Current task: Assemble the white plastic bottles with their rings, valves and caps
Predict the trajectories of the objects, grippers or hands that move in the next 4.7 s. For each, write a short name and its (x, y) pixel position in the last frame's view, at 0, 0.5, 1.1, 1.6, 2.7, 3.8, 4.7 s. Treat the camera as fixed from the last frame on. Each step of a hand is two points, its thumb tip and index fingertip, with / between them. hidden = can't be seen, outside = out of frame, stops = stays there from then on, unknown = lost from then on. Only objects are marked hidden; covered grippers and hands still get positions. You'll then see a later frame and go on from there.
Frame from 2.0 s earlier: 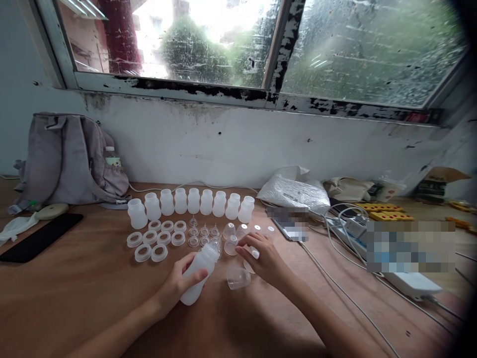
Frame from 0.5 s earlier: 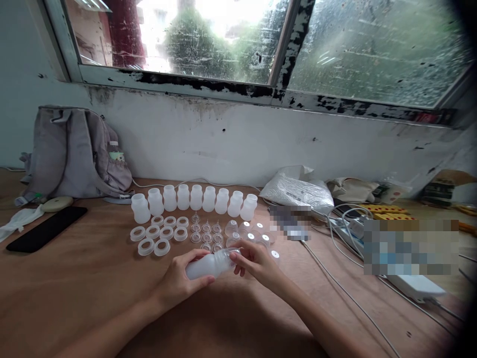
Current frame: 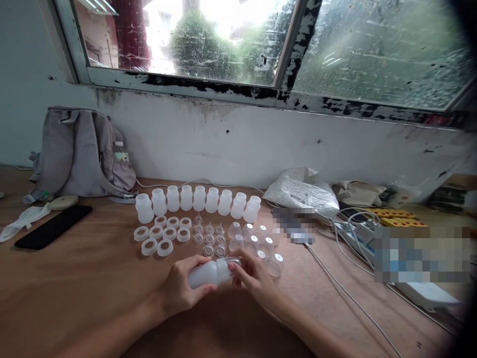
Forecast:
white bottle with ring and teat: (206, 274) (194, 254) (122, 217) stops
clear dome cap: (232, 266) (209, 244) (117, 203) stops
white screw ring: (165, 248) (165, 248) (165, 248) (165, 248) (165, 246) (207, 276) (209, 269)
clear silicone teat: (221, 251) (221, 251) (221, 251) (221, 251) (221, 251) (209, 271) (211, 264)
left hand: (215, 287)/(213, 262) (203, 266)/(199, 241) (133, 217)/(121, 209) (136, 216)/(119, 209) (166, 251)/(166, 250) (209, 287)/(213, 266) (210, 257)/(210, 262)
right hand: (229, 265)/(230, 267) (232, 260)/(227, 249) (222, 265)/(218, 261) (221, 267)/(218, 262) (228, 253)/(226, 253) (222, 264)/(215, 265) (217, 273)/(212, 266)

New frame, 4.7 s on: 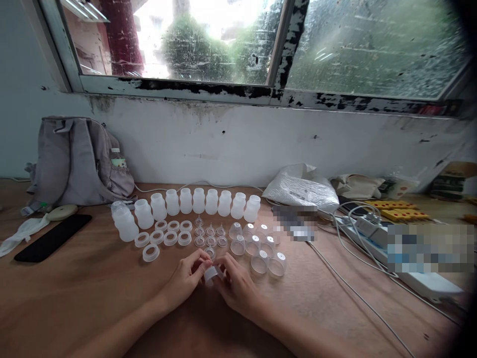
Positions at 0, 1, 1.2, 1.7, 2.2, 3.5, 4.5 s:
white screw ring: (211, 272) (219, 272) (220, 272) (205, 264) (205, 267) (219, 250) (215, 254)
clear silicone teat: (212, 267) (217, 269) (217, 269) (212, 262) (212, 265) (226, 249) (223, 253)
white plastic bottle: (144, 214) (144, 214) (144, 214) (144, 214) (144, 214) (196, 254) (197, 258)
left hand: (211, 260)/(212, 265) (210, 283)/(219, 266) (211, 285)/(220, 268) (199, 265)/(208, 258) (181, 236)/(186, 229) (197, 258)/(199, 248) (198, 264)/(201, 247)
right hand: (220, 276)/(214, 269) (223, 268)/(222, 262) (225, 270)/(222, 261) (215, 272)/(212, 258) (218, 265)/(224, 277) (232, 251)/(228, 255) (228, 252)/(229, 258)

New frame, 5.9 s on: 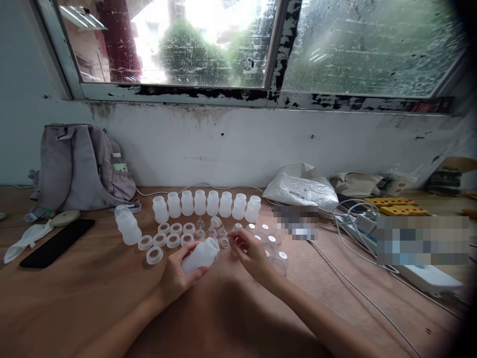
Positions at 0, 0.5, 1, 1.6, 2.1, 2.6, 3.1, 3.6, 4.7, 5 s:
white screw ring: (215, 223) (215, 223) (219, 227) (225, 233) (226, 262) (223, 268) (224, 271) (225, 272) (226, 272) (229, 277)
clear silicone teat: hidden hidden hidden (232, 233) (233, 257) (230, 266) (232, 267) (233, 269) (233, 268) (236, 275)
white plastic bottle: (200, 257) (182, 243) (184, 245) (197, 254) (208, 271) (206, 274) (207, 275) (207, 276) (208, 276) (211, 283)
left hand: (205, 266)/(202, 245) (188, 242)/(185, 231) (191, 245)/(187, 234) (203, 264)/(199, 242) (209, 283)/(213, 254) (205, 287)/(214, 257) (205, 288)/(214, 258) (207, 290)/(214, 260) (213, 291)/(216, 262) (214, 296)/(220, 262)

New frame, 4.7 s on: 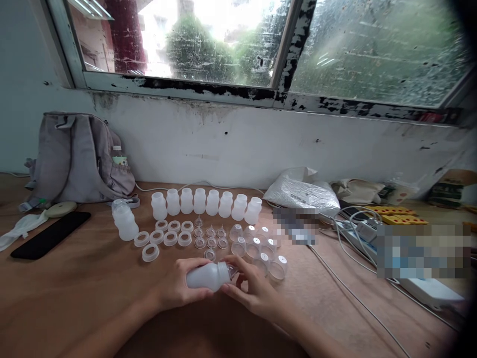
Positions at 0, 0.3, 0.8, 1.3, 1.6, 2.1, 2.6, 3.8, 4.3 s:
white screw ring: (224, 273) (226, 280) (223, 279) (212, 252) (214, 254) (217, 262) (215, 269) (191, 240) (145, 197)
clear silicone teat: (232, 271) (234, 278) (227, 262) (221, 248) (222, 250) (226, 258) (224, 265) hidden hidden
white plastic bottle: (205, 277) (207, 284) (208, 282) (195, 262) (196, 264) (198, 271) (198, 281) (192, 255) (148, 210)
clear dome cap: (238, 247) (238, 247) (238, 247) (239, 249) (242, 235) (225, 259) (224, 266) (191, 234) (143, 190)
left hand: (210, 293)/(214, 263) (210, 298)/(219, 264) (208, 295)/(216, 265) (202, 272)/(203, 244) (203, 274)/(205, 246) (204, 282)/(207, 251) (202, 290)/(208, 259) (198, 252)/(192, 228) (154, 193)/(145, 185)
right hand: (226, 286)/(223, 264) (224, 278)/(235, 288) (221, 267)/(228, 288) (238, 241)/(239, 239) (253, 233)/(249, 232) (236, 250)/(233, 256) (231, 261)/(233, 267) (227, 257)/(223, 247) (228, 256)/(223, 249)

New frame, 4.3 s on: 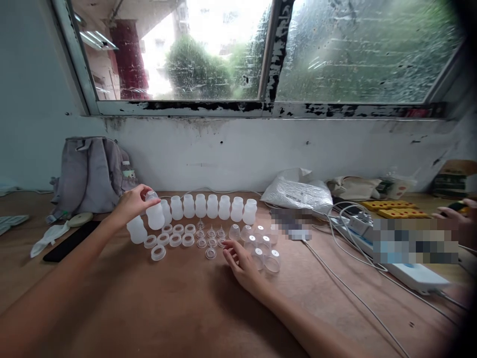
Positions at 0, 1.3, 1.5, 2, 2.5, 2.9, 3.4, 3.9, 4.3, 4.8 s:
white screw ring: (188, 241) (188, 241) (188, 240) (207, 250) (208, 263) (209, 262) (210, 261) (216, 256) (215, 259) (216, 261)
left hand: (159, 200)/(152, 194) (182, 238)/(183, 236) (188, 245)/(189, 241) (208, 253)/(207, 247) (213, 272)/(215, 254) (206, 251)/(207, 255) (209, 249)/(209, 254) (214, 259)/(214, 256) (212, 263)/(213, 262) (213, 265)/(216, 262)
right hand: (225, 250)/(221, 246) (219, 257)/(215, 252) (216, 255)/(212, 250) (219, 255)/(214, 250) (222, 249)/(218, 249) (223, 257)/(213, 247) (214, 262)/(210, 253) (218, 257)/(218, 256) (219, 263)/(218, 256) (220, 264)/(218, 256)

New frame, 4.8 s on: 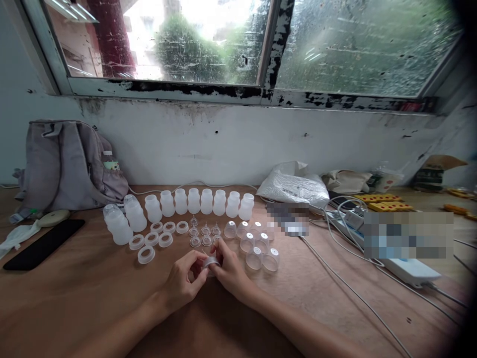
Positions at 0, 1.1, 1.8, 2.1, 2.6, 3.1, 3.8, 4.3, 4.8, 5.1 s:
white screw ring: (211, 264) (206, 264) (199, 256) (198, 255) (202, 252) (209, 242) (211, 242) (207, 244) (208, 249) (207, 250)
clear silicone teat: (209, 263) (206, 262) (205, 256) (205, 254) (209, 252) (216, 242) (219, 242) (215, 244) (215, 248) (215, 249)
white plastic bottle: (153, 208) (153, 208) (153, 208) (153, 208) (154, 208) (182, 247) (191, 248) (189, 247) (190, 251) (190, 253)
left hand: (208, 269)/(211, 265) (205, 261)/(204, 261) (200, 252)/(204, 251) (204, 256)/(204, 250) (157, 205)/(153, 203) (183, 248)/(187, 246) (190, 255)/(191, 235) (184, 251)/(192, 236) (185, 254)/(194, 239) (188, 257)/(195, 240)
right hand: (215, 266)/(213, 257) (210, 259)/(209, 262) (210, 256)/(211, 263) (213, 253)/(216, 261) (215, 252)/(218, 259) (222, 244)/(221, 248) (223, 243)/(223, 244) (221, 245)/(221, 247) (220, 244)/(224, 257) (219, 243)/(224, 259)

